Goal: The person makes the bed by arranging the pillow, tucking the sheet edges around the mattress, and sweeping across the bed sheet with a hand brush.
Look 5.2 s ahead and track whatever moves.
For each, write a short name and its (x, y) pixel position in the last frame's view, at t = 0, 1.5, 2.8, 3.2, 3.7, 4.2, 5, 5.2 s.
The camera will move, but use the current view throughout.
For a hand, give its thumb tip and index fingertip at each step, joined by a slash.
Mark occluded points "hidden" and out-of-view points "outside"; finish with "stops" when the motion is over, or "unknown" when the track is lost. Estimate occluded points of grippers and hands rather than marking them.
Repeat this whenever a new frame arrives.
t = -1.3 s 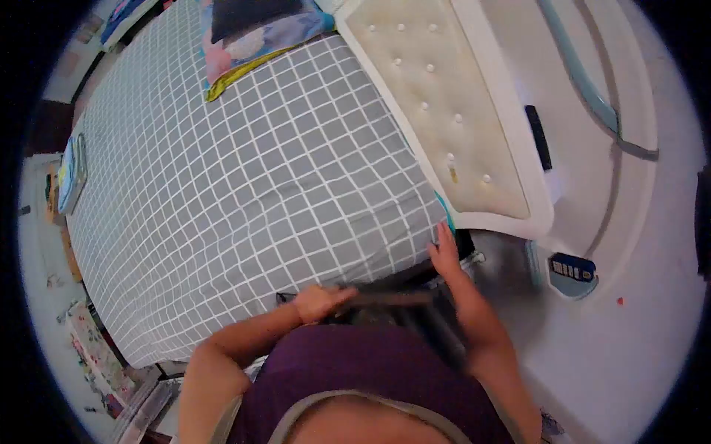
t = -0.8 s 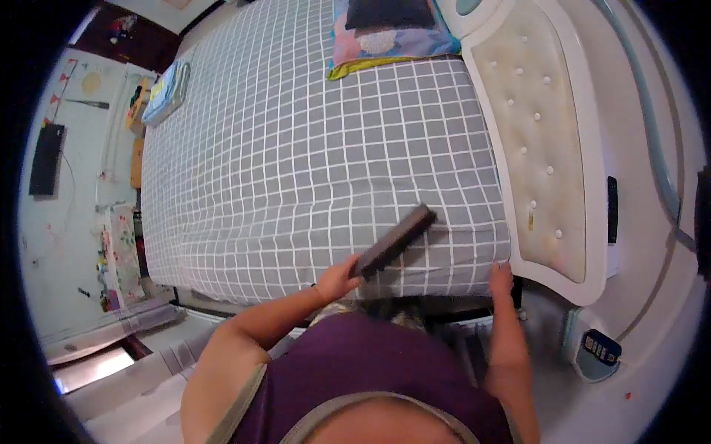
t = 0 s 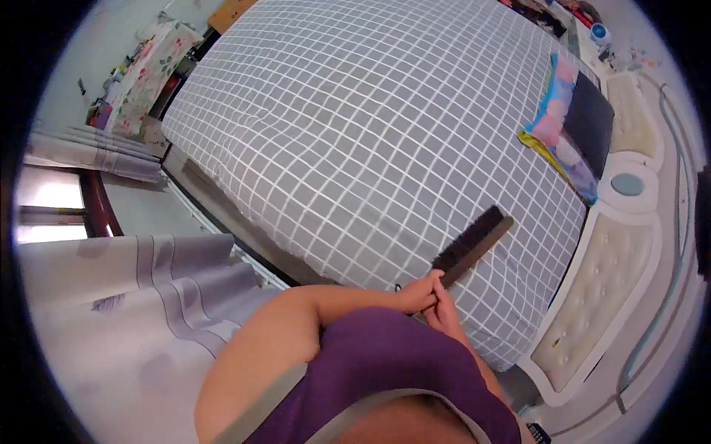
dark brown hand brush: (469, 249) (374, 121) (328, 41) (400, 41) (292, 59) (178, 171) (184, 129) (296, 76)
left hand: (440, 293)/(440, 275) (314, 214)/(307, 219) (298, 147)/(295, 154) (298, 144)/(295, 151) (300, 146)/(297, 155) (281, 147)/(282, 150) (266, 178)/(265, 171) (267, 175)/(266, 171)
right hand: (438, 282)/(431, 278) (357, 156)/(358, 157) (343, 69)/(342, 63) (394, 63)/(394, 60) (301, 84)/(304, 80) (195, 163)/(203, 165) (213, 139)/(218, 139) (301, 97)/(310, 101)

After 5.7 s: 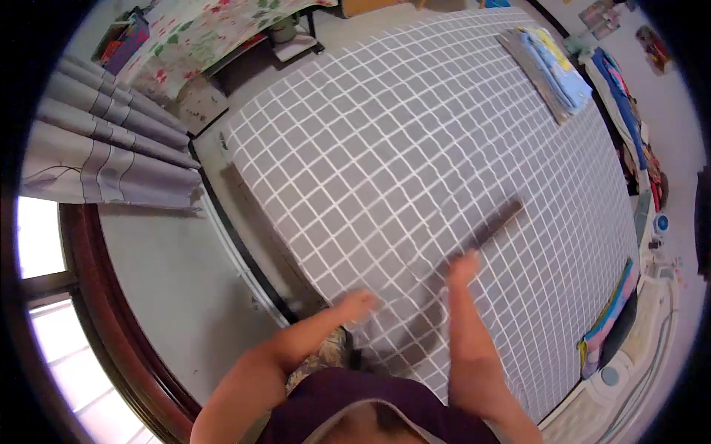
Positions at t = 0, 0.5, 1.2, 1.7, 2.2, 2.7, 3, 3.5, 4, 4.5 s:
dark brown hand brush: (490, 229) (300, 145) (490, 128) (457, 95) (483, 92) (337, 77) (395, 113) (245, 193) (408, 247) (272, 161)
left hand: (373, 303)/(372, 298) (345, 229)/(340, 233) (362, 193)/(359, 204) (361, 195)/(357, 206) (363, 195)/(359, 206) (358, 194)/(355, 205) (342, 215)/(343, 221) (263, 239)/(284, 239) (391, 301)/(389, 288) (269, 207)/(257, 203)
right hand: (457, 255)/(456, 255) (335, 209)/(337, 208) (465, 159)/(467, 158) (454, 133)/(455, 128) (464, 115)/(466, 114) (353, 111)/(356, 115) (388, 136)/(382, 143) (284, 232)/(292, 235) (409, 318)/(407, 316) (496, 326)/(501, 327)

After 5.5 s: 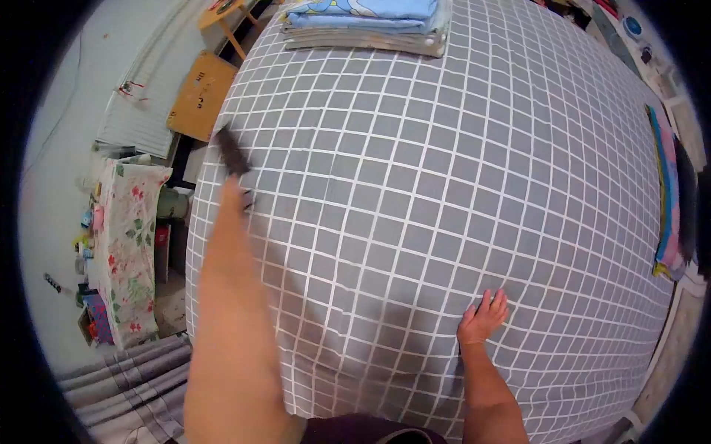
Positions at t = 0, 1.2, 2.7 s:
dark brown hand brush: (233, 158) (324, 330) (324, 330)
left hand: (239, 174)/(242, 178) (298, 382)/(292, 378) outside
right hand: (473, 309)/(490, 291) (513, 395)/(517, 381) outside

